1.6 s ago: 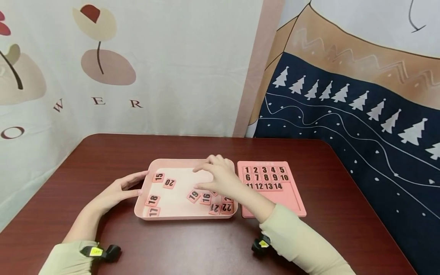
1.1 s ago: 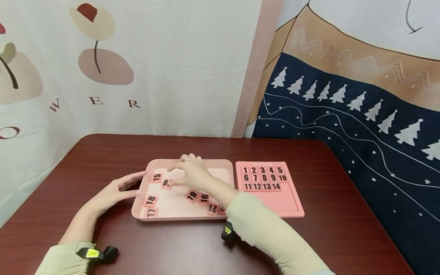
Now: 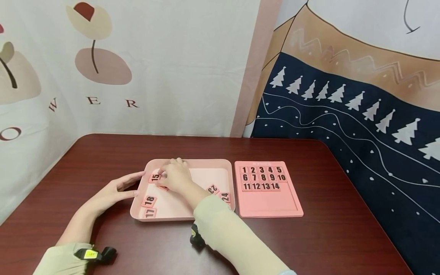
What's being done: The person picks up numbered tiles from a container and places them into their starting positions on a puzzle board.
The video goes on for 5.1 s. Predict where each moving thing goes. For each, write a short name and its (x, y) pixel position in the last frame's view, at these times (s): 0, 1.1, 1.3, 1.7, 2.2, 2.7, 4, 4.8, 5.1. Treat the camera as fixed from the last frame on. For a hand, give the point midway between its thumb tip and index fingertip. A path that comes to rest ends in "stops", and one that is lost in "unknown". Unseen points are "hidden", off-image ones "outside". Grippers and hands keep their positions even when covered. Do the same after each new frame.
pink number 15 tile: (155, 178) (162, 175) (167, 175) (178, 176) (207, 177) (245, 175) (287, 185) stops
right hand: (150, 180) (157, 177) (161, 178) (174, 179) (202, 180) (239, 178) (282, 187) stops

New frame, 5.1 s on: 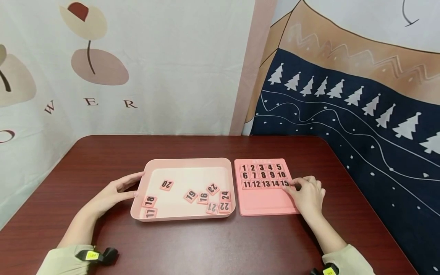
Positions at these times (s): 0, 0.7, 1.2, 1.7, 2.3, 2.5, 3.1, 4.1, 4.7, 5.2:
pink number 16 tile: (203, 198) (203, 198) (203, 198) (203, 198) (204, 200) (203, 199) (218, 191) (250, 190) (248, 193) (248, 193)
right hand: (282, 186) (247, 182) (209, 186) (199, 193) (198, 198) (199, 197) (215, 190) (247, 191) (246, 195) (245, 195)

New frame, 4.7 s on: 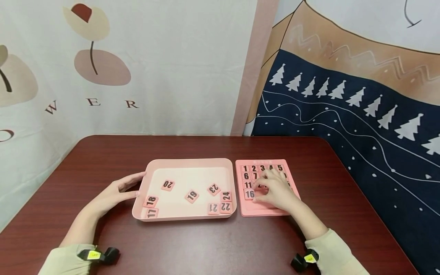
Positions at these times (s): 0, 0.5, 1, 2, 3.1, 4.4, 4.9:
pink number 17 tile: (151, 213) (151, 213) (151, 213) (151, 213) (151, 213) (165, 205) (190, 199)
right hand: (247, 196) (246, 196) (245, 195) (220, 186) (146, 213) (159, 207) (185, 200)

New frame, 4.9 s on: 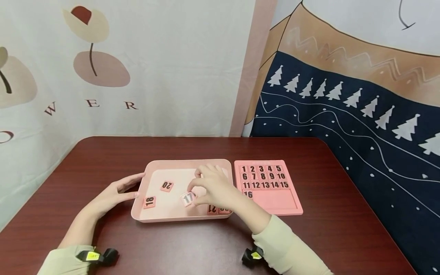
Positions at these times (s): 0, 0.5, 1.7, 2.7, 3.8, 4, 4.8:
pink number 17 tile: (188, 199) (222, 195) (259, 195) hidden (257, 194) stops
right hand: (183, 200) (218, 198) (254, 197) (227, 188) (151, 203) (144, 205) (143, 208)

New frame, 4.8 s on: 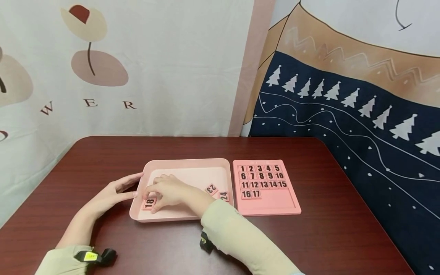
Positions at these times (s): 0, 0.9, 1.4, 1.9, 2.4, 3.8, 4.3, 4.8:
pink number 18 tile: (148, 203) (160, 198) (177, 191) (202, 189) (232, 187) (267, 193) stops
right hand: (142, 208) (153, 205) (168, 196) (195, 193) (224, 191) (258, 196) (257, 196) (239, 190)

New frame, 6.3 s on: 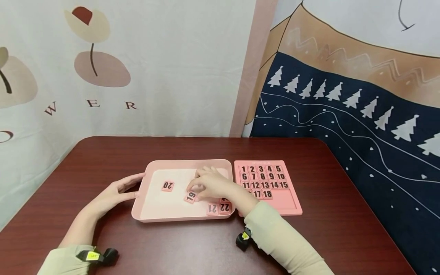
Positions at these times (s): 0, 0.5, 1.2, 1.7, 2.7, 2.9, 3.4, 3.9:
pink number 19 tile: (191, 197) (196, 195) (235, 190) (260, 193) (277, 194) stops
right hand: (184, 196) (191, 195) (230, 190) (255, 194) (274, 195) (273, 194) (262, 190) (206, 189)

